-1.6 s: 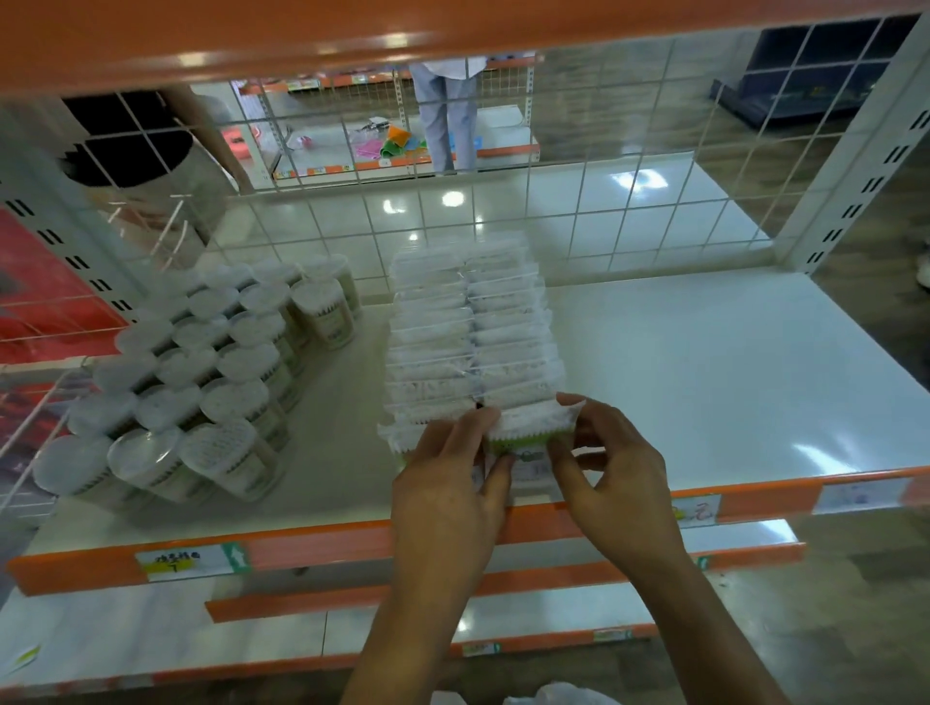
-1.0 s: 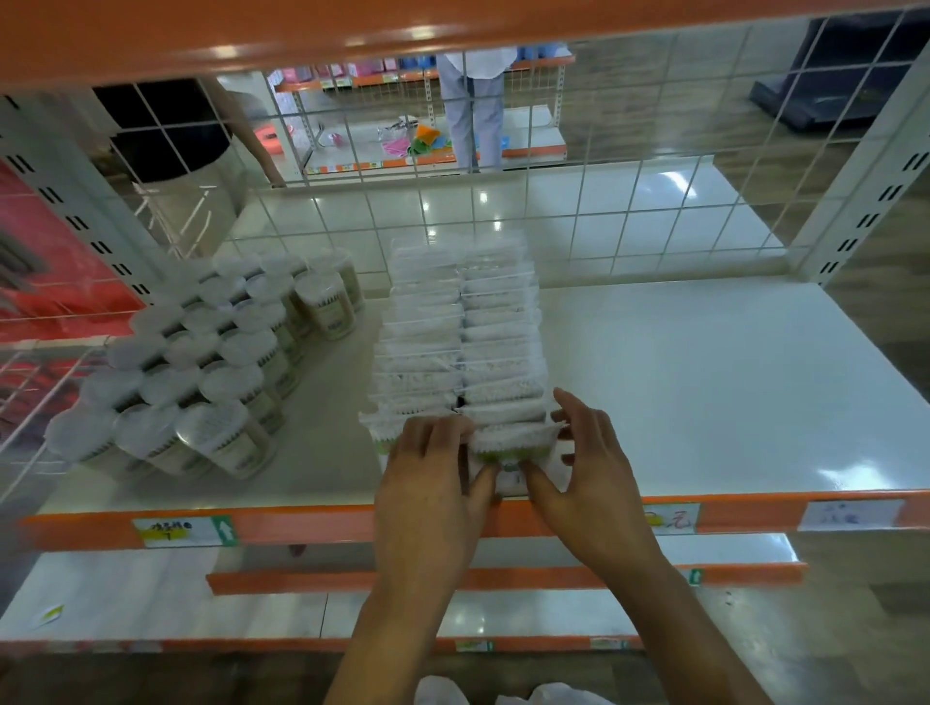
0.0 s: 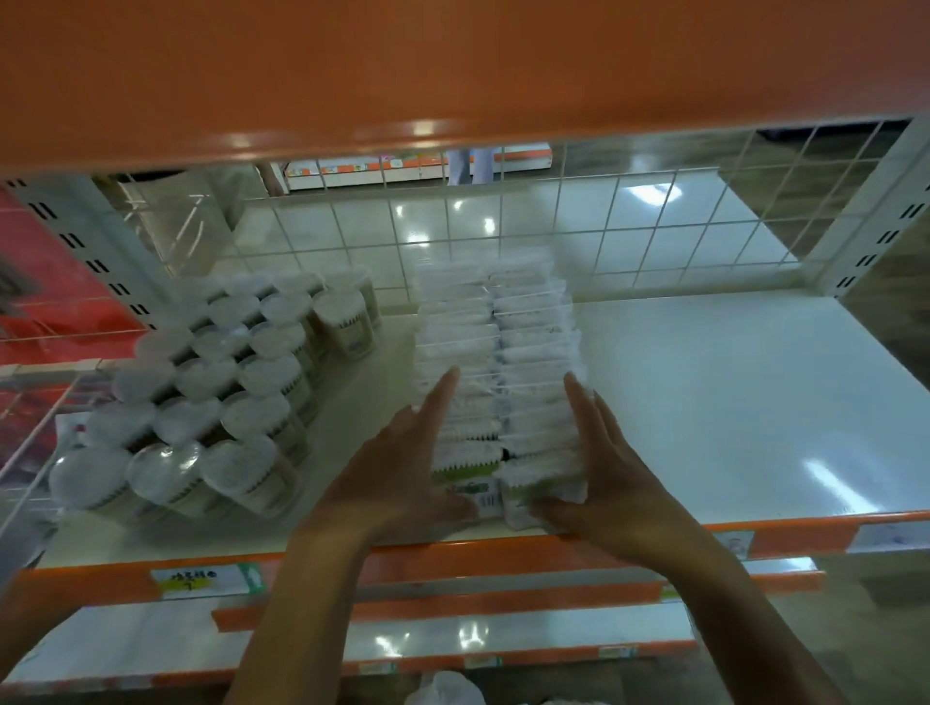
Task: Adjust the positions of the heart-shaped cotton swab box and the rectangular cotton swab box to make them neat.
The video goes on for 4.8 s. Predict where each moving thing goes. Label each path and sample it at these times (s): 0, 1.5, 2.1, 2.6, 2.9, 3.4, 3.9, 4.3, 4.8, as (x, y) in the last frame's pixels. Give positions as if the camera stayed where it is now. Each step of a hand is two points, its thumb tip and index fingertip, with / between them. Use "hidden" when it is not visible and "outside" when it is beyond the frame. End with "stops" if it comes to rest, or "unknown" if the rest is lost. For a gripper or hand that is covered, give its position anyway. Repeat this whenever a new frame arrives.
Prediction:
rectangular cotton swab pack with green label: (542, 488) (553, 497) (537, 495) (529, 496) (524, 479) (523, 479) (526, 491) stops
left hand: (491, 501)/(458, 358) (467, 287)/(455, 297) (521, 511)/(487, 352) (497, 477)/(482, 358) (493, 439)/(486, 344) (504, 454)/(487, 345) (488, 511)/(431, 364) (322, 507)/(271, 350) (163, 523)/(107, 384)
right hand: (519, 506)/(565, 367) (509, 278)/(530, 265) (501, 522)/(516, 360) (514, 553)/(529, 408) (515, 538)/(528, 402) (504, 529)/(521, 388) (472, 553)/(495, 376) (353, 508)/(379, 372) (191, 543)/(191, 397)

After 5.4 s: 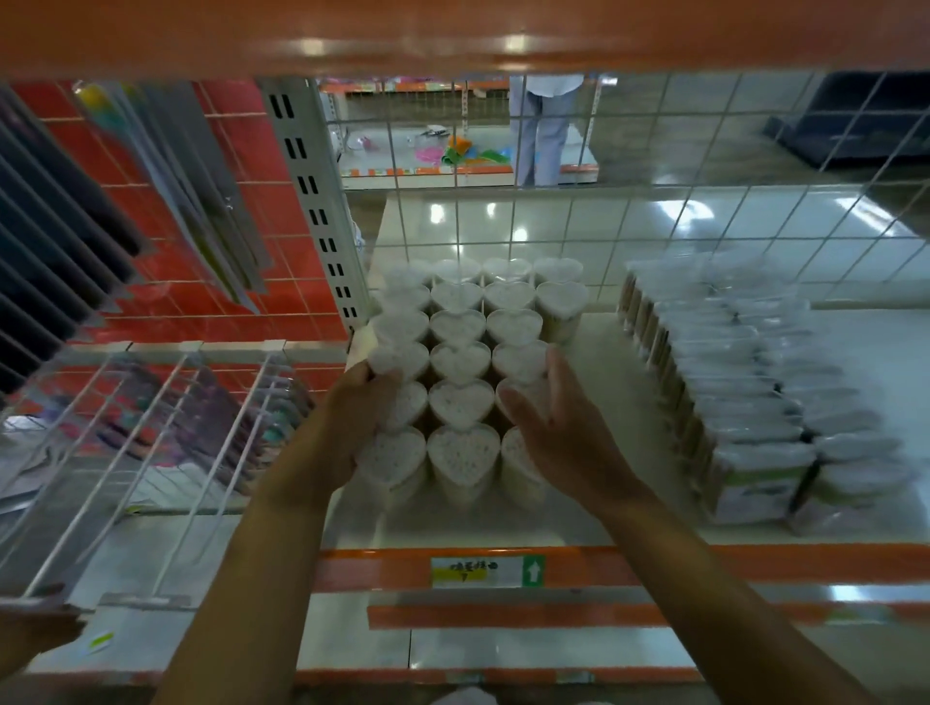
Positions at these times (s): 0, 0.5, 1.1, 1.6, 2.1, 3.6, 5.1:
left hand: (400, 359)/(415, 351) (415, 288)/(388, 284) (422, 274)/(385, 259) (426, 281)/(383, 256) (492, 437)/(446, 328) (405, 516)/(416, 390) (454, 504)/(478, 446)
right hand: (494, 385)/(518, 346) (482, 322)/(521, 268) (559, 270)/(580, 271) (546, 278)/(573, 275) (469, 519)/(495, 354) (518, 483)/(513, 422) (541, 471)/(540, 434)

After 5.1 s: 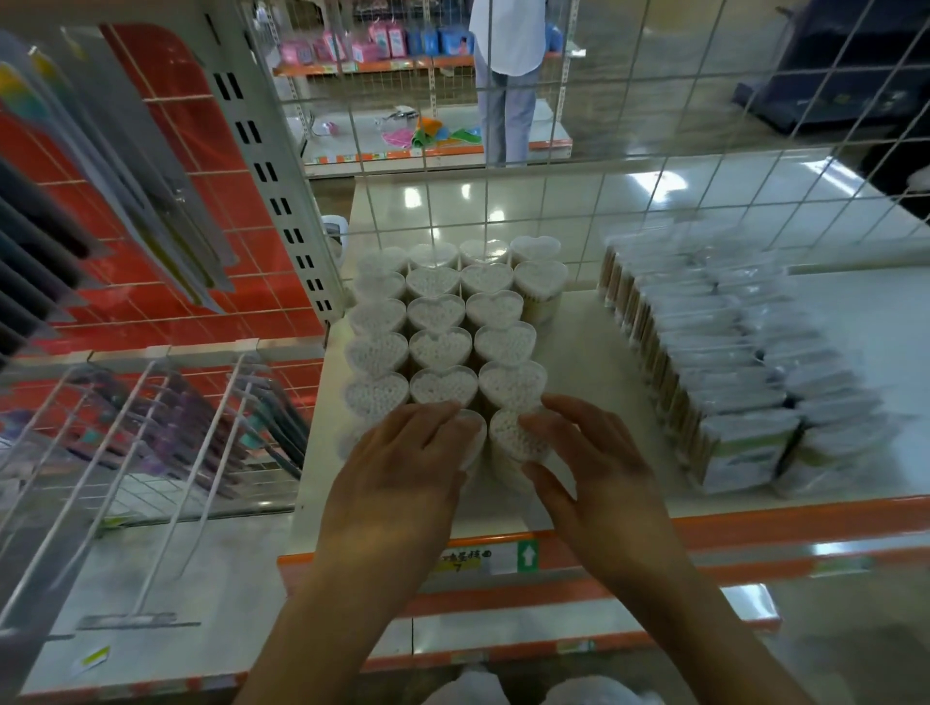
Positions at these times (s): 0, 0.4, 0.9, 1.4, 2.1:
left hand: (444, 496)/(465, 436) (473, 475)/(463, 420) (718, 513)/(725, 431) (718, 486)/(751, 405) (746, 460)/(775, 383)
right hand: (530, 458)/(527, 420) (542, 479)/(545, 418) (820, 470)/(872, 427) (813, 463)/(850, 410) (805, 460)/(894, 392)

